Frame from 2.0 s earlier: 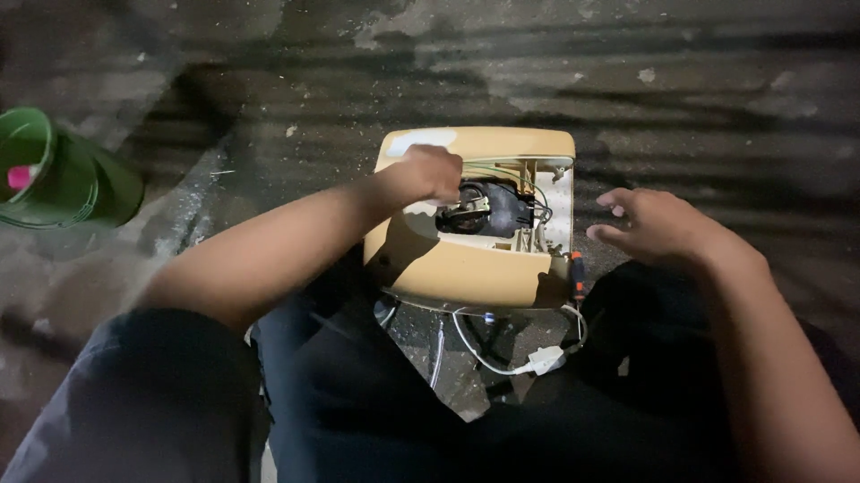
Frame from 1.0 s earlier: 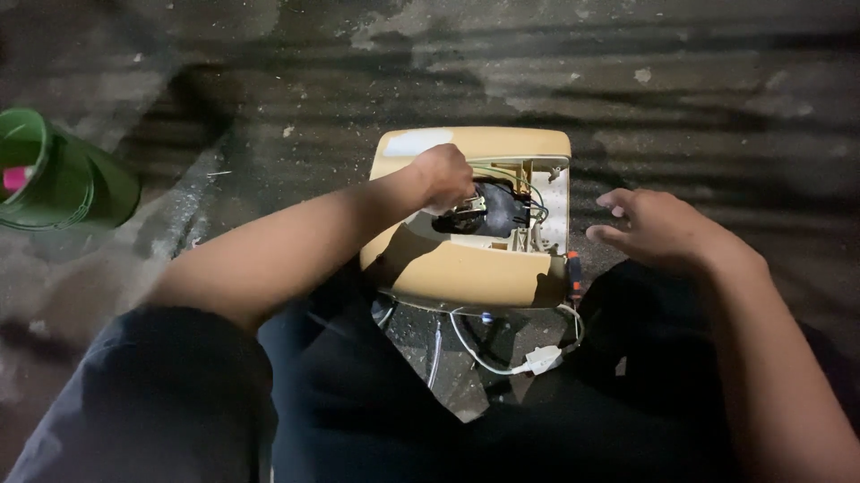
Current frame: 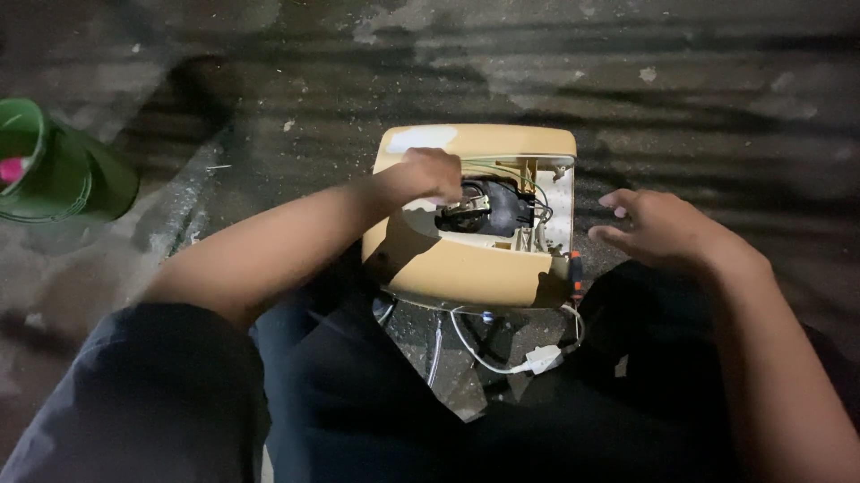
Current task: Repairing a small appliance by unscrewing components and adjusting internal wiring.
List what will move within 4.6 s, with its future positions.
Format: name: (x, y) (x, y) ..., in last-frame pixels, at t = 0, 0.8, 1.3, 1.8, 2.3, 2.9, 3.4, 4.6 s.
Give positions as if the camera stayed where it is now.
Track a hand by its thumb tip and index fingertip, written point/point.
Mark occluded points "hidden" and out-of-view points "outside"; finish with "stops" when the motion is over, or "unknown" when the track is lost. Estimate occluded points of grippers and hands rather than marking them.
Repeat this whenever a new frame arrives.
left hand: (438, 193)/(433, 194) (459, 185)/(441, 187) (455, 190)/(437, 189) (434, 192)/(429, 193) (443, 191)/(437, 194) (465, 192)/(439, 189) (440, 183)/(431, 186) (456, 191)/(443, 191)

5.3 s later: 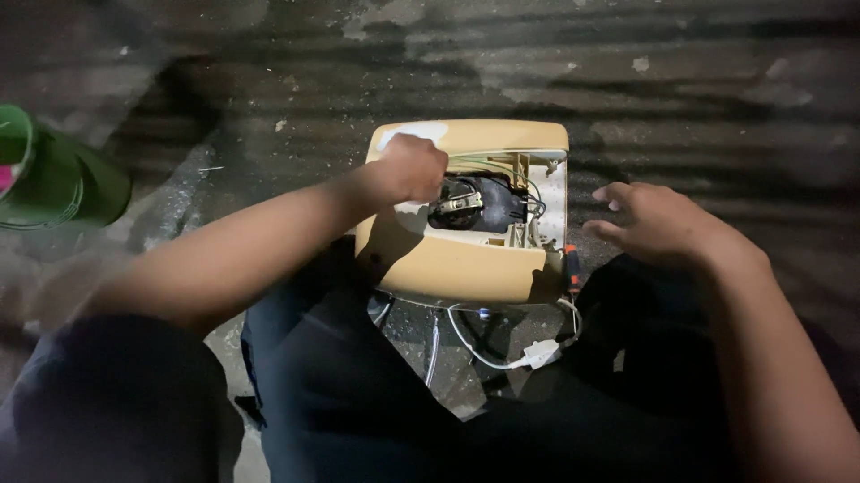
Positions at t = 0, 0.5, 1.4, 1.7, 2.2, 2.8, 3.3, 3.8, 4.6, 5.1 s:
left hand: (428, 183)/(423, 179) (446, 187)/(432, 189) (450, 194)/(435, 192) (426, 191)/(420, 197) (445, 184)/(431, 189) (447, 192)/(437, 190) (429, 185)/(422, 187) (439, 188)/(423, 190) (436, 196)/(429, 199) (452, 190)/(437, 192)

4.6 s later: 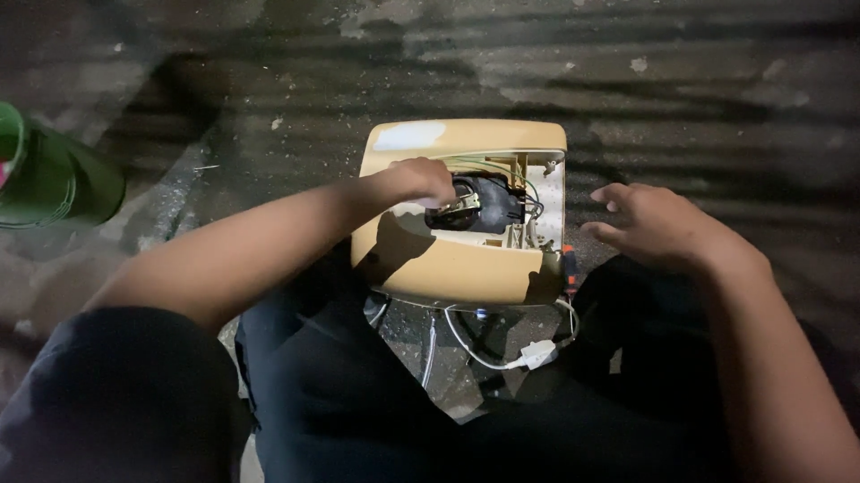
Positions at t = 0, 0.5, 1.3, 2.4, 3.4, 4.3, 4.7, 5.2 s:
metal socket wrench: (441, 204) (452, 202) (438, 195) (434, 201) (454, 203) (446, 201) (422, 173) (462, 186)
left hand: (434, 196)/(427, 199) (450, 190)/(435, 192) (418, 185)/(416, 186) (423, 188)/(417, 194) (451, 187)/(435, 189) (441, 188)/(427, 191) (408, 192)/(407, 193) (450, 210)/(456, 207)
right hand: (593, 231)/(603, 198) (594, 233)/(605, 201) (594, 231)/(603, 200) (593, 233)/(602, 200) (597, 232)/(608, 200) (587, 234)/(594, 202) (482, 215)/(496, 213) (479, 201)/(495, 208)

